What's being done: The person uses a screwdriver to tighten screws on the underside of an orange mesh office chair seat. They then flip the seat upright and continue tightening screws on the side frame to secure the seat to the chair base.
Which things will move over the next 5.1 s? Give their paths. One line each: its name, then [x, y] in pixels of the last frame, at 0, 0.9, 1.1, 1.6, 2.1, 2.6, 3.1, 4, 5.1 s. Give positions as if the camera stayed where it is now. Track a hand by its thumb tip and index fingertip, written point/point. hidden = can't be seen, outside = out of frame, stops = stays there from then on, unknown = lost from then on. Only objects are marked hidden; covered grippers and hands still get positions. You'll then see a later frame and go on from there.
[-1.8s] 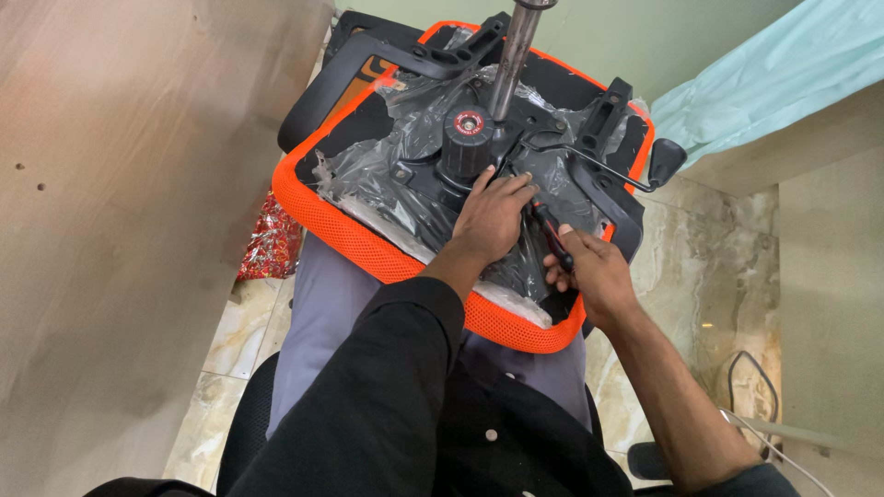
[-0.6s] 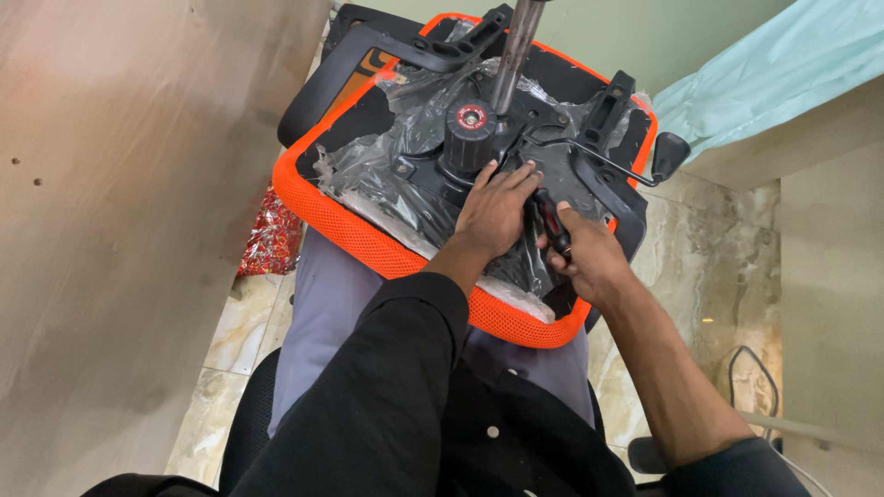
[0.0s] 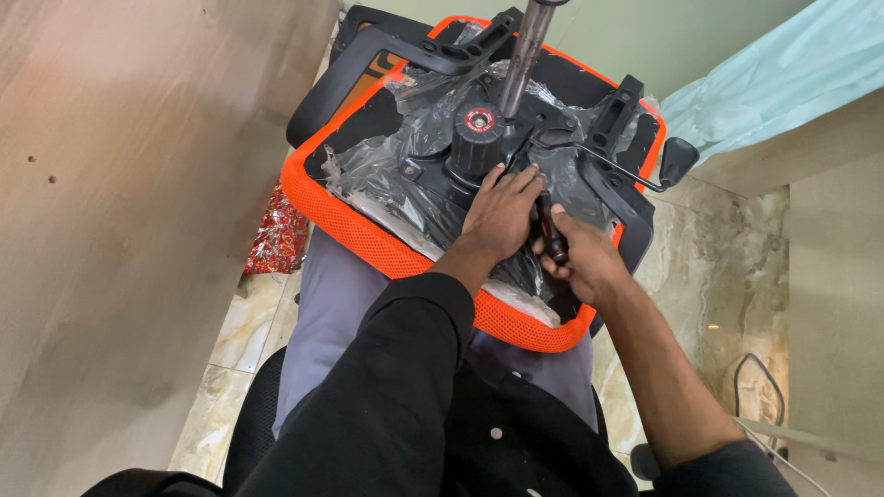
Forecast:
red and black screwdriver: [547, 221] [573, 237] [578, 247] [593, 236] [525, 195] [492, 174] [487, 166] [471, 166] [487, 178]
orange mesh office chair seat: [472, 177] [480, 185] [478, 187] [473, 196] stops
left hand: [520, 208]/[538, 179] [449, 191]/[444, 153] [446, 185]/[442, 161] [447, 202]/[447, 183] [446, 212]/[457, 181] [435, 205]/[449, 185] [442, 210]/[442, 198] stops
right hand: [556, 204]/[538, 226] [568, 258]/[584, 244] [575, 264]/[591, 253] [609, 231]/[615, 230] [544, 180]/[571, 158] [494, 165]/[531, 137] [485, 138]/[522, 133] [476, 164]/[483, 133] [485, 161]/[519, 160]

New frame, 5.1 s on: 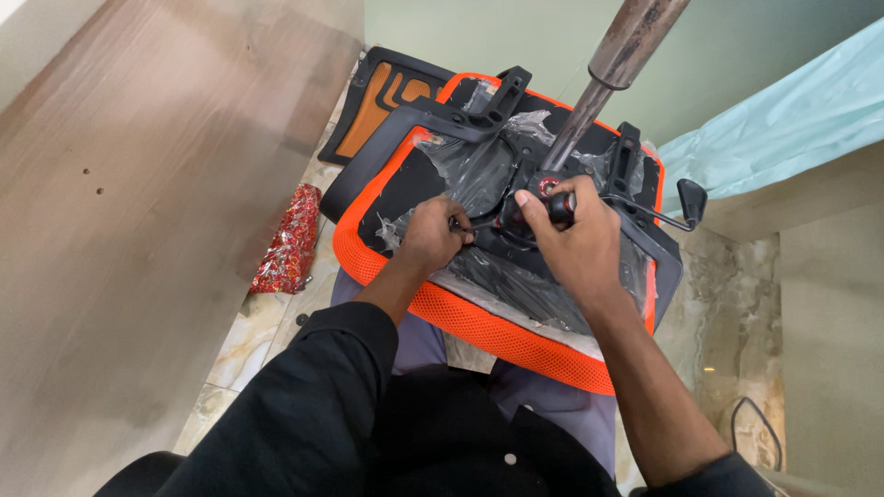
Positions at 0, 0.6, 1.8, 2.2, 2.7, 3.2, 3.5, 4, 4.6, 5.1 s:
red and black screwdriver: [524, 214] [515, 204] [513, 207] [533, 206] [530, 198] [514, 201] [507, 199] stops
orange mesh office chair seat: [497, 224] [498, 222] [492, 205] [506, 215] [504, 212] [499, 212] [499, 210] stops
left hand: [468, 240]/[465, 229] [472, 234]/[469, 221] [463, 227]/[465, 218] [480, 236]/[479, 222] [476, 232]/[490, 213] [475, 237]/[469, 223] stops
right hand: [523, 199]/[554, 197] [517, 206]/[527, 174] [522, 215]/[530, 177] [528, 212]/[533, 171] [518, 192]/[549, 164] [498, 191]/[533, 167] [489, 190]/[509, 162] [492, 187]/[515, 160] [495, 184]/[524, 172] [493, 179]/[523, 170]

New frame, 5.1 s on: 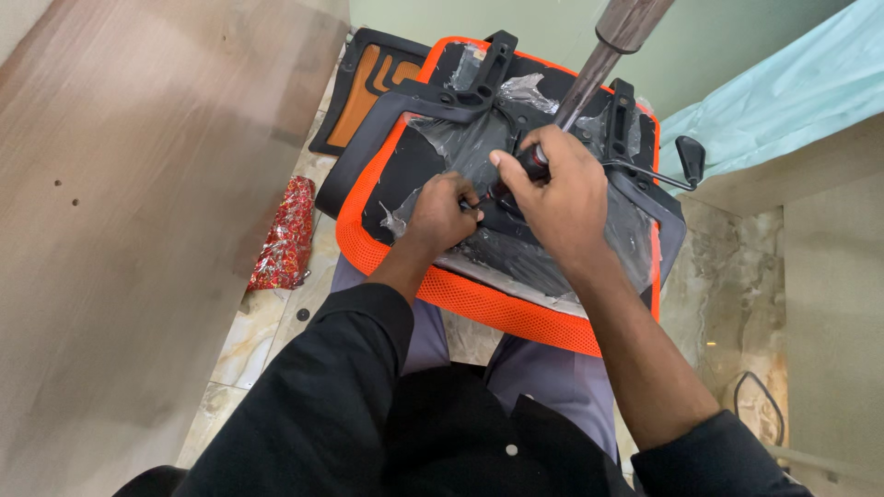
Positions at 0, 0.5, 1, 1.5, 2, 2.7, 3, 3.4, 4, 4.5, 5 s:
red and black screwdriver: [511, 178] [512, 188] [511, 189] [518, 180] [517, 193] [519, 191] [518, 195] [520, 190] [526, 191] [533, 202] [527, 203]
right hand: [502, 160]/[532, 150] [505, 175]/[536, 165] [506, 180]/[533, 171] [509, 175]/[541, 158] [529, 184]/[528, 161] [520, 182]/[548, 168] [525, 200]/[522, 170] [520, 199]/[532, 168] [533, 193]/[547, 166] [537, 178]/[567, 191] [539, 197]/[563, 187]

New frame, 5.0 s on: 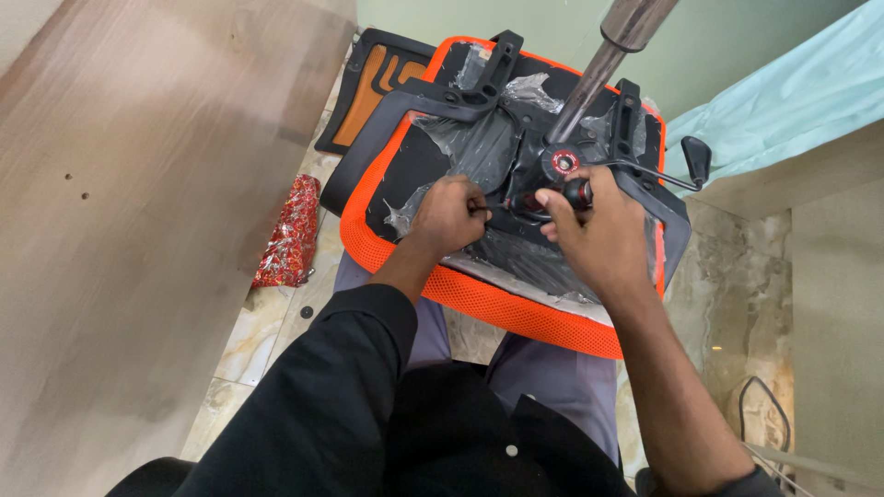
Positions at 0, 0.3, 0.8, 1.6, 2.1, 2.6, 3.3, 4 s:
right hand: [544, 196]/[568, 186] [539, 206]/[560, 167] [556, 212]/[589, 208] [565, 208]/[574, 190] [557, 199]/[567, 195] [564, 206]/[579, 209] [560, 214]/[568, 181] [565, 201]/[578, 199]

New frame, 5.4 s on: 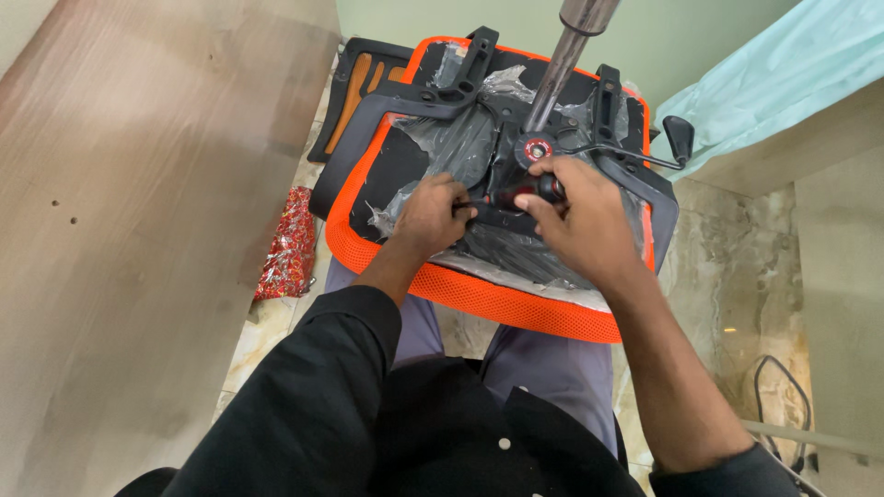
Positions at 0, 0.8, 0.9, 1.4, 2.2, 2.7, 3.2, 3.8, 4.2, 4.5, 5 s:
right hand: [519, 199]/[534, 171] [507, 191]/[527, 162] [520, 202]/[521, 176] [543, 205]/[533, 180] [541, 184]/[549, 202] [521, 198]/[537, 176] [525, 183]/[551, 184] [521, 186]/[548, 181] [525, 197]/[550, 187] [510, 219]/[514, 181] [505, 211]/[504, 186]

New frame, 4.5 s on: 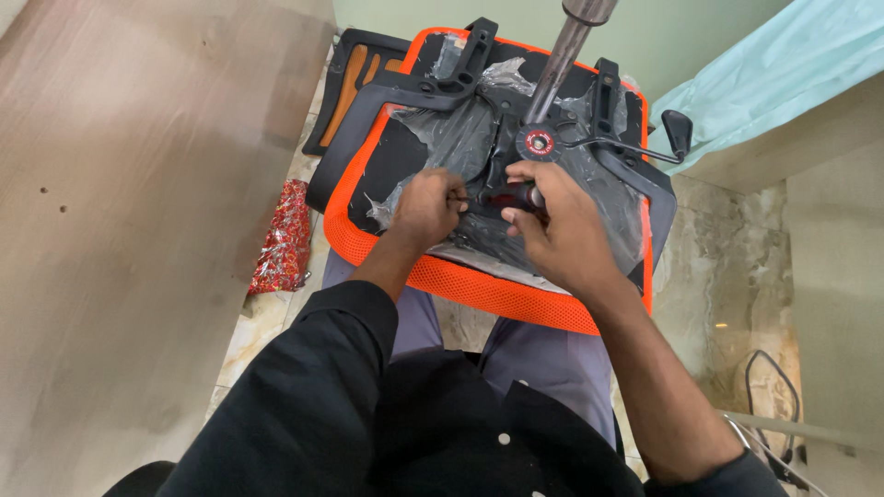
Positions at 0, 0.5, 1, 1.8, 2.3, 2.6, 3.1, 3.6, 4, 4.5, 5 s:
red and black screwdriver: [507, 197] [500, 195] [512, 200] [509, 188] [466, 191] [427, 167] [420, 167] [411, 151] [400, 170] [393, 163] [415, 159]
left hand: [457, 203]/[459, 198] [468, 205]/[464, 197] [466, 201]/[466, 193] [471, 203]/[464, 199] [462, 208]/[460, 191] [456, 190]/[449, 182] [442, 190]/[429, 143] [432, 172]/[415, 130] [441, 176]/[406, 148] [425, 174]/[403, 165] [448, 177]/[422, 154]
right hand: [511, 216]/[516, 178] [506, 208]/[506, 183] [519, 216]/[519, 188] [503, 188]/[530, 176] [464, 212]/[466, 174] [460, 214]/[458, 179] [450, 196]/[448, 191] stops

